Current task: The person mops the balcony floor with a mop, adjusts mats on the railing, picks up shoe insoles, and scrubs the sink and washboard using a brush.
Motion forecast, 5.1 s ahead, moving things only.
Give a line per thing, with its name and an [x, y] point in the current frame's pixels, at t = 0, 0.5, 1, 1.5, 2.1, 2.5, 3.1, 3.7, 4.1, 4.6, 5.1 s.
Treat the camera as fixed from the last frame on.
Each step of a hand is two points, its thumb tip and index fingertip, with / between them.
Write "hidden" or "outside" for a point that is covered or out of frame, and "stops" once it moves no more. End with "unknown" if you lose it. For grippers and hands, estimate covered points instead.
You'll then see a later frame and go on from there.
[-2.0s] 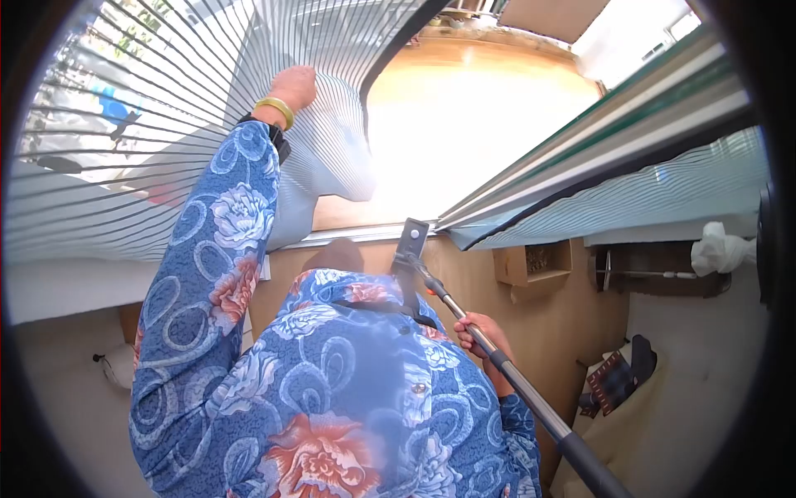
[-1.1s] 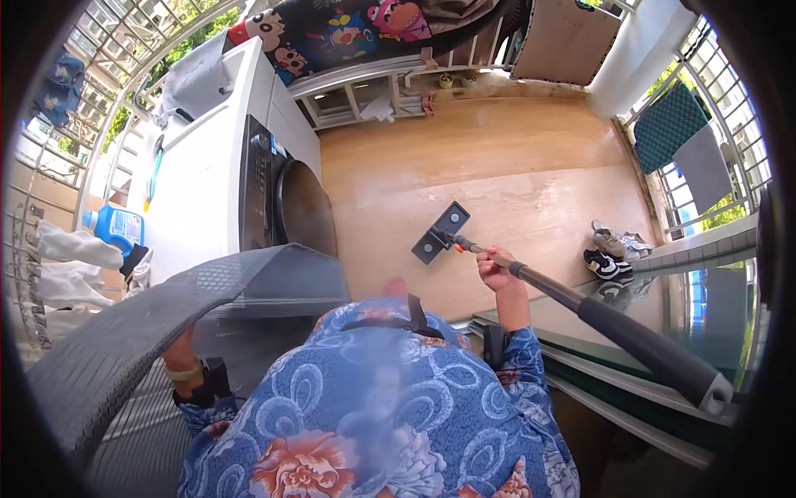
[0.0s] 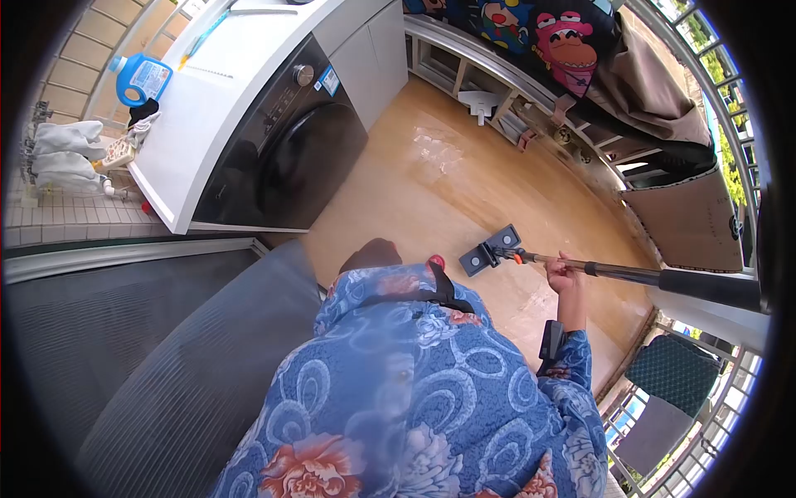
flat mop with metal handle: [562, 263] [565, 252] [501, 233] [567, 248] [591, 176] [625, 194] [675, 308] [645, 339] [637, 298] [620, 196] [659, 270]
left hand: [307, 290]/[315, 293] [299, 275]/[307, 276] [619, 294]/[621, 201] [619, 279]/[578, 250] [649, 93]/[629, 82] [710, 137]/[690, 120] [758, 294]/[755, 272] [688, 350]/[686, 337] [694, 283]/[689, 274] [698, 132]/[688, 121] [762, 270]/[754, 242]
right hand: [562, 250]/[562, 259] [559, 241]/[560, 245] [513, 224]/[507, 227] [507, 235]/[520, 224] [543, 171]/[546, 173] [576, 185]/[581, 181] [635, 269]/[640, 269] [611, 321]/[613, 321] [603, 278]/[603, 278] [575, 182]/[578, 180] [613, 226]/[615, 226]

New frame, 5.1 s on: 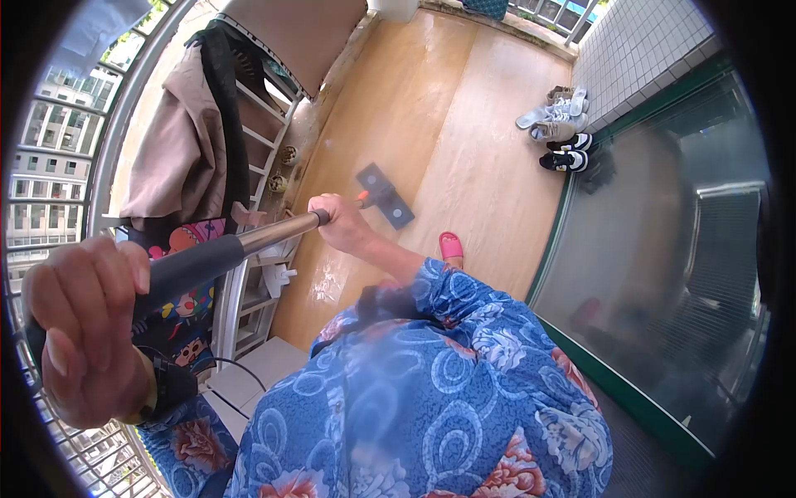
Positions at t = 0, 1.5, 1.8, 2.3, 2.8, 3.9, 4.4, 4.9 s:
flat mop with metal handle: [323, 217] [484, 166] [394, 238] [402, 157] [535, 11] outside outside outside
left hand: [52, 342]/[81, 351] [482, 131]/[469, 155] [273, 239]/[273, 275] [234, 39]/[195, 121] outside outside outside outside
right hand: [319, 218]/[318, 220] [456, 167]/[454, 168] [381, 219]/[378, 218] [372, 169]/[367, 167] [502, 30]/[500, 30] [456, 11]/[454, 7] outside outside

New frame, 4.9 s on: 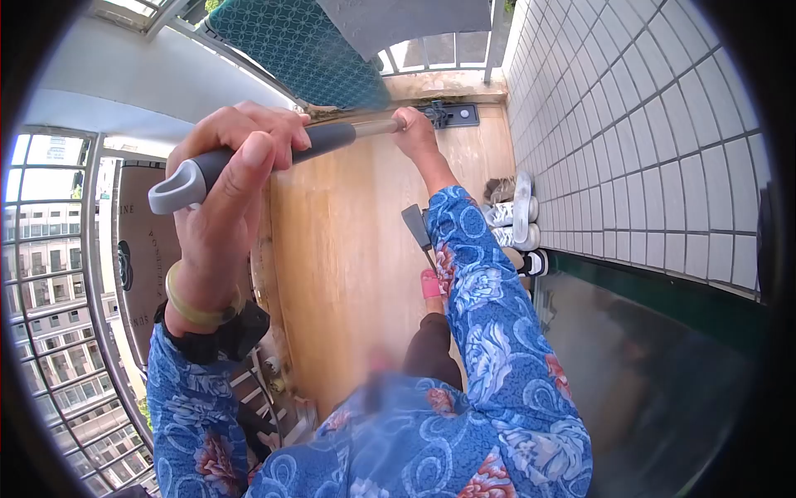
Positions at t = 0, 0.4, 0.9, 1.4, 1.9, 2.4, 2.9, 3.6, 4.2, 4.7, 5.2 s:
flat mop with metal handle: [398, 123] [388, 109] [292, 254] [227, 296] [269, 144] [278, 151] [233, 300] [210, 213] [207, 153] [198, 234] [205, 246]
left hand: [265, 132]/[276, 161] [195, 10]/[171, 44] [93, 371]/[96, 375] [90, 411]/[92, 407] [95, 226]/[98, 227] [102, 206]/[106, 213] [96, 374]/[100, 374] [79, 310]/[81, 308] [83, 182]/[84, 189] [70, 238]/[72, 246] [68, 267]/[73, 273]
right hand: [394, 122]/[393, 121] [388, 117]/[385, 110] [286, 271]/[283, 268] [219, 309]/[217, 312] [255, 146]/[253, 147] [263, 156]/[265, 153] [218, 301]/[218, 301] [191, 216]/[190, 218] [196, 155]/[197, 154] [187, 227]/[184, 224] [185, 244]/[186, 245]

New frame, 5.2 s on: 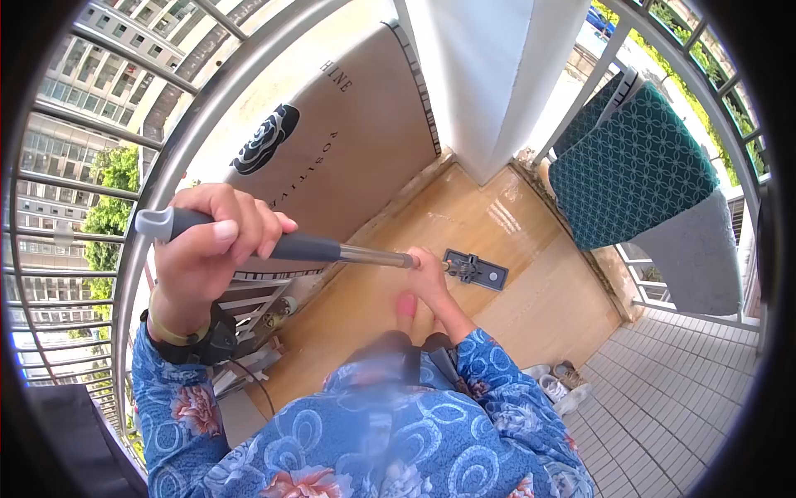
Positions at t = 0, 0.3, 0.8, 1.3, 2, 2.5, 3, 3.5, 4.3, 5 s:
flat mop with metal handle: [410, 261] [384, 214] [368, 196] stops
grey fluffy mat: [694, 255] [694, 255] [694, 255] [694, 255] [694, 255] [694, 255] [694, 255] [693, 259] [711, 270] [721, 267]
left hand: [226, 229]/[228, 247] [213, 90]/[208, 110] [273, 147]/[266, 131] [276, 232]/[284, 222] [440, 190]/[441, 183] [514, 188]/[513, 184] [687, 156]/[686, 158] [716, 210]/[708, 186] [724, 226]/[715, 215] [664, 194]/[658, 190]
right hand: [410, 258]/[410, 261] [380, 223]/[380, 223] [360, 206]/[368, 178] [511, 369]/[508, 375] [619, 292]/[621, 286] [670, 213]/[675, 205] [739, 293]/[738, 297] [742, 304]/[735, 311] [739, 322]/[733, 329] [693, 265]/[695, 254]

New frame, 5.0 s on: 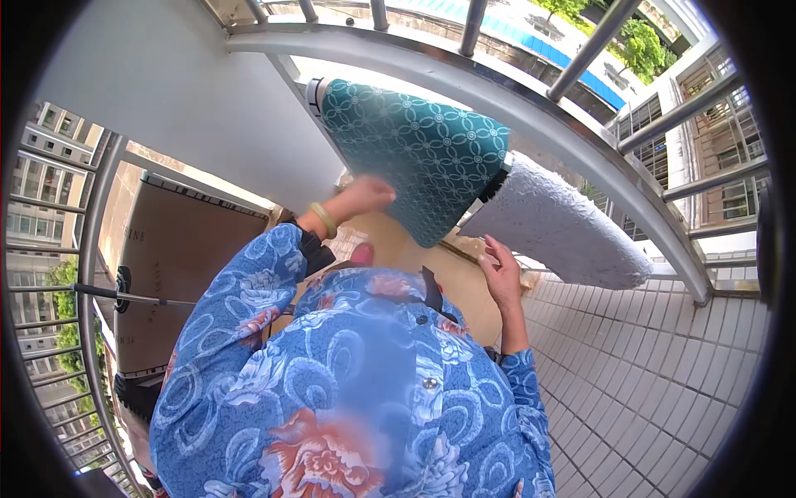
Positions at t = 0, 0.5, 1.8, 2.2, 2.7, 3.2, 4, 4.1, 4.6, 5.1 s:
green patterned mat: [417, 152] [424, 166] [370, 140] [366, 142] [375, 145] [372, 154] [375, 142] [374, 143] [384, 155] [393, 144]
left hand: [393, 199]/[392, 195] [332, 131]/[323, 110] [304, 87]/[301, 92] [304, 87]/[296, 91] [308, 90]/[300, 98] [309, 103]/[299, 102] [310, 103]/[303, 101] [308, 102]/[301, 102] [298, 92]/[298, 88] [334, 63]/[331, 55]
right hand: [485, 256]/[492, 238] [459, 196]/[475, 189] [406, 207]/[427, 191] [450, 195]/[438, 191] [455, 180]/[467, 173] [467, 143]/[464, 139] [419, 221]/[444, 213] [427, 211]/[445, 206] [465, 196]/[464, 203] [468, 189]/[466, 194]

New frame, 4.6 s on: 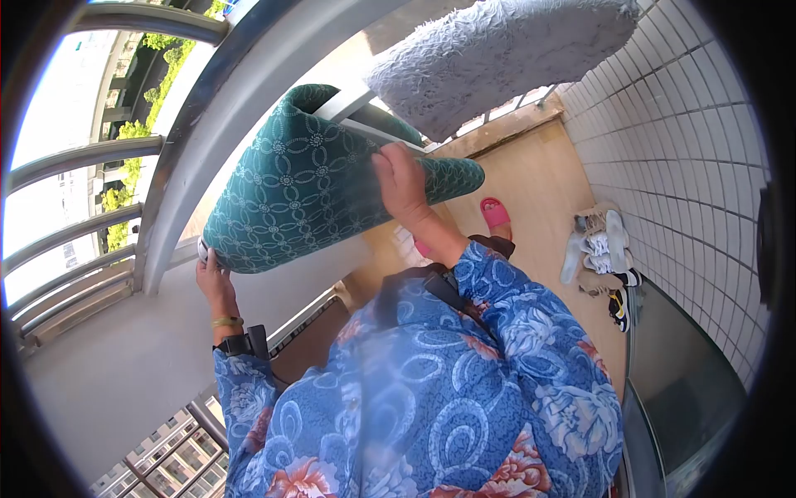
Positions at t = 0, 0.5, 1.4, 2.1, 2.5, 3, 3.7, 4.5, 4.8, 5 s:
green patterned mat: [308, 189] [300, 176] [305, 178] [314, 186] [325, 171] stops
left hand: [212, 251]/[210, 246] [196, 210]/[190, 206] [208, 208]/[213, 205] [215, 217]/[215, 215] [218, 210]/[218, 211] [231, 239]/[228, 236] [410, 378]/[423, 385] [363, 434]/[364, 434] [409, 442]/[418, 442] [444, 448]/[445, 446]
right hand: [375, 157]/[384, 159] [368, 150]/[375, 152] [384, 114]/[384, 108] [380, 112]/[383, 110] [447, 187]/[447, 178] [582, 250]/[583, 260] [588, 230]/[579, 209] [603, 338]/[601, 333] [592, 353]/[587, 339] [595, 363]/[592, 353]

